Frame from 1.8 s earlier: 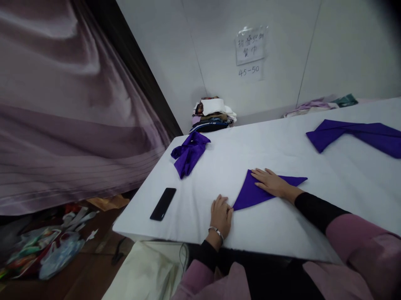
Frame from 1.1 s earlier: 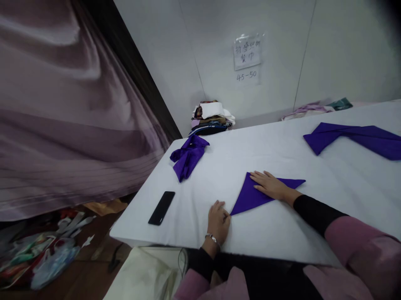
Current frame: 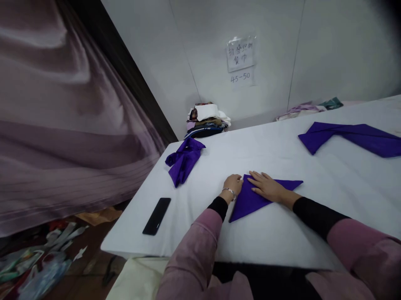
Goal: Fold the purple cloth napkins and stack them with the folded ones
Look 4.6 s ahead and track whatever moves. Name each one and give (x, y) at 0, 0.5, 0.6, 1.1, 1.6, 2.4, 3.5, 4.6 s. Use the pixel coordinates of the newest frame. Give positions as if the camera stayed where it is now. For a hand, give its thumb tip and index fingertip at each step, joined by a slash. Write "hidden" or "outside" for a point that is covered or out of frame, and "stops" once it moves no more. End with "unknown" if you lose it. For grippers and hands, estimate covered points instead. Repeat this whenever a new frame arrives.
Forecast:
left hand: (243, 181)/(242, 178) (244, 177)/(245, 176) (244, 177)/(245, 176) (248, 179)/(245, 177) (249, 179)/(246, 177) (248, 179)/(246, 179) (245, 175)/(243, 176) (265, 200)/(252, 181)

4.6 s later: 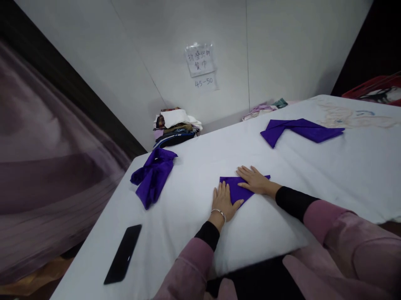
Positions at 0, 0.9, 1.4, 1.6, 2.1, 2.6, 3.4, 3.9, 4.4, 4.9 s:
purple cloth napkin: (237, 193) (237, 193) (234, 196) (234, 197) (234, 197) (234, 198) (234, 200) stops
left hand: (242, 200)/(229, 184) (242, 198)/(227, 186) (222, 181)/(221, 179) (221, 181)/(221, 182) (220, 181)/(219, 179) (219, 182)/(219, 183) (214, 187)/(216, 183) stops
right hand: (239, 185)/(235, 172) (243, 197)/(236, 185) (237, 203)/(231, 190) (236, 204)/(229, 192) (239, 202)/(232, 188) (260, 169)/(264, 163) (249, 166)/(248, 161) (246, 167)/(244, 161) (235, 184)/(238, 171) (238, 182)/(240, 170)

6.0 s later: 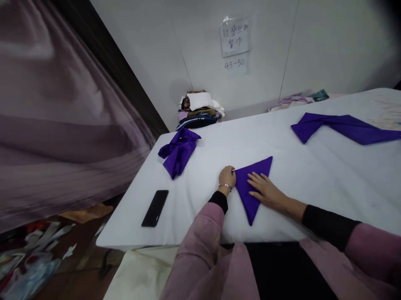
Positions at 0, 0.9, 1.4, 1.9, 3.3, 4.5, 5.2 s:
left hand: (233, 172)/(235, 169) (255, 224)/(249, 221) (245, 217)/(247, 219) (233, 187)/(242, 181) (228, 192)/(239, 184) (236, 185)/(236, 183) (231, 183)/(232, 180)
right hand: (250, 192)/(245, 181) (245, 208)/(239, 191) unknown

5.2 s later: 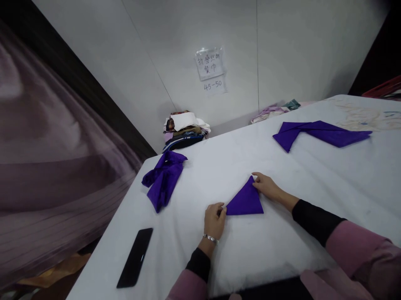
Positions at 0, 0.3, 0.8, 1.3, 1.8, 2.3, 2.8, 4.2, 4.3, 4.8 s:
left hand: (224, 209)/(224, 204) (223, 209)/(224, 205) (223, 209)/(223, 205) (221, 211)/(223, 206) (215, 213)/(218, 210) (221, 216)/(222, 215) (216, 216)/(222, 215) (267, 210)/(256, 192) stops
right hand: (254, 184)/(250, 175) (254, 184)/(250, 174) (253, 183)/(251, 178) (254, 182)/(252, 180) (254, 182)/(253, 181) (253, 182)/(252, 181) (253, 182)/(251, 180) (242, 194)/(234, 185) (241, 191)/(233, 182) (249, 166)/(246, 165)

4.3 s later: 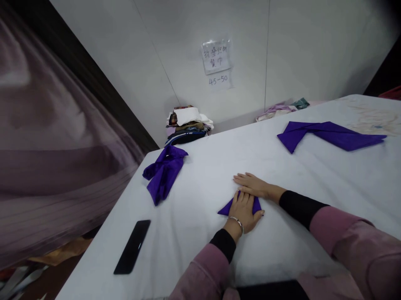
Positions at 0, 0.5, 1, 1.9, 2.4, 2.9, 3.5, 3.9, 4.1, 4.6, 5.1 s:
left hand: (265, 212)/(255, 192) (264, 212)/(255, 193) (263, 210)/(254, 192) (256, 198)/(254, 185) (258, 201)/(253, 186) (247, 201)/(235, 186) (232, 197)/(217, 187) (236, 182)/(229, 176) (227, 185)/(221, 179) (216, 186)/(208, 182) (243, 184)/(233, 175)
right hand: (239, 190)/(233, 181) (250, 165)/(247, 164) (250, 181)/(247, 173) (231, 194)/(225, 184) (234, 185)/(229, 178) (232, 187)/(228, 177) (231, 193)/(228, 183) (233, 192)/(227, 179) (232, 193)/(229, 179) (232, 193)/(229, 180) (234, 191)/(229, 176)

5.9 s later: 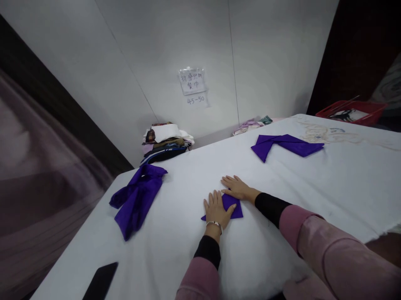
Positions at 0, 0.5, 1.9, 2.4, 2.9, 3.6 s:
right hand: (222, 192)/(220, 181) (224, 183)/(225, 175) (223, 177)/(225, 170) (217, 193)/(216, 185) stops

